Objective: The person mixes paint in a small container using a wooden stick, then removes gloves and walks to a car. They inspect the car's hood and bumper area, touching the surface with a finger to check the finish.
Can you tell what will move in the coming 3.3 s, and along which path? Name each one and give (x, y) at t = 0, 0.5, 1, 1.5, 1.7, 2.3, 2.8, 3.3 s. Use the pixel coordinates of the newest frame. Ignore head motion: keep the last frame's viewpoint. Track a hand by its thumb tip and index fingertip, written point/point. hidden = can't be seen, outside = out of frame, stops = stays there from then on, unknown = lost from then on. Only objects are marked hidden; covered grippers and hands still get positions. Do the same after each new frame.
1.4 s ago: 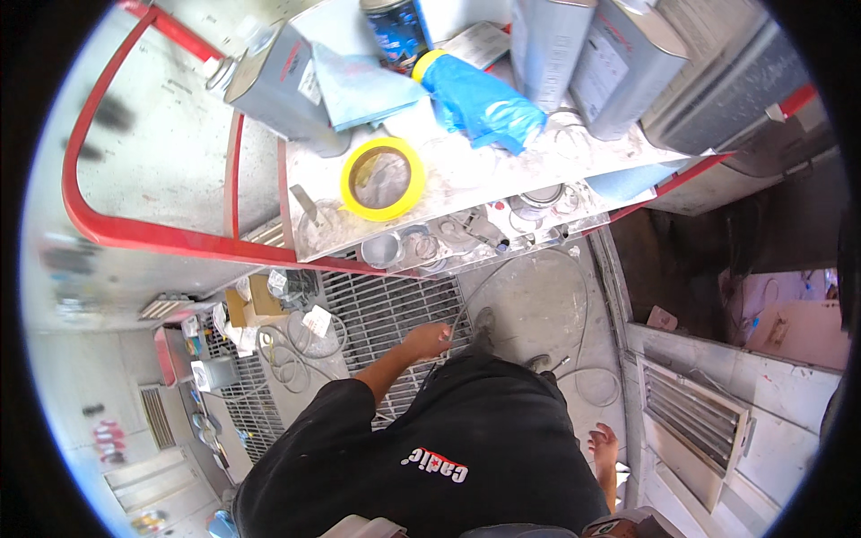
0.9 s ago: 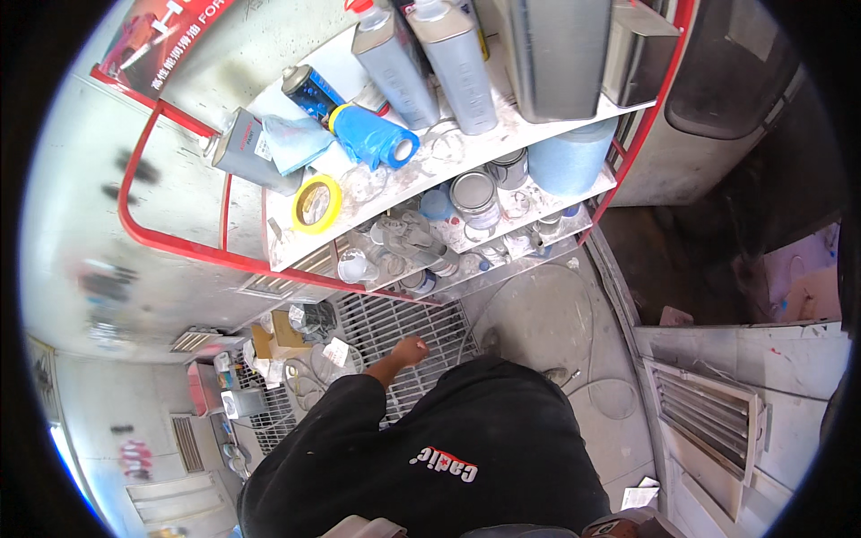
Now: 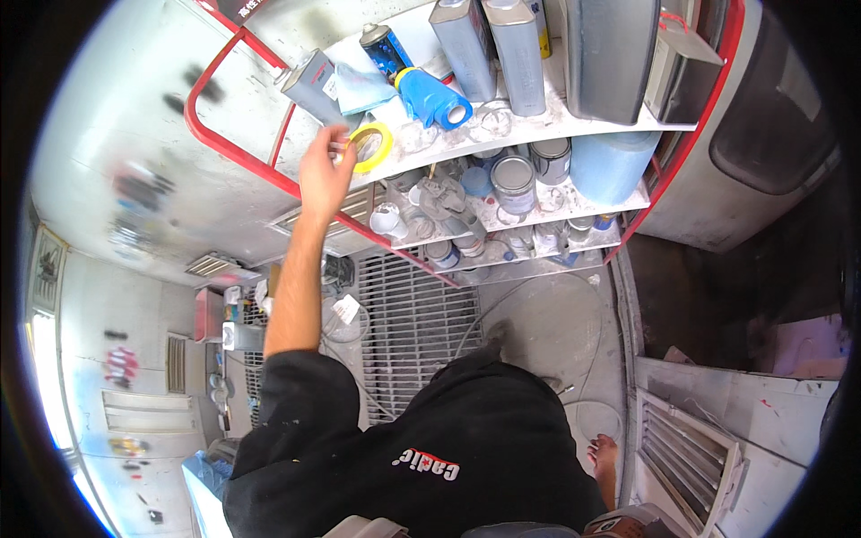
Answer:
small thin metal blade: hidden hidden hidden (327, 189) (361, 290) (411, 478) (332, 442) (333, 393)
left hand: (354, 149)/(346, 135) (358, 133)/(358, 100) (321, 145)/(325, 127) (332, 190)/(329, 171) (357, 293)/(354, 277) (414, 480)/(409, 480) (332, 436)/(334, 436) (333, 389)/(337, 393)
right hand: (599, 443)/(599, 437) (576, 463)/(574, 459) (577, 431)/(578, 425) (561, 444)/(559, 444) (570, 430)/(566, 433) (491, 311)/(492, 311) (353, 288)/(355, 288) (359, 293)/(362, 293)

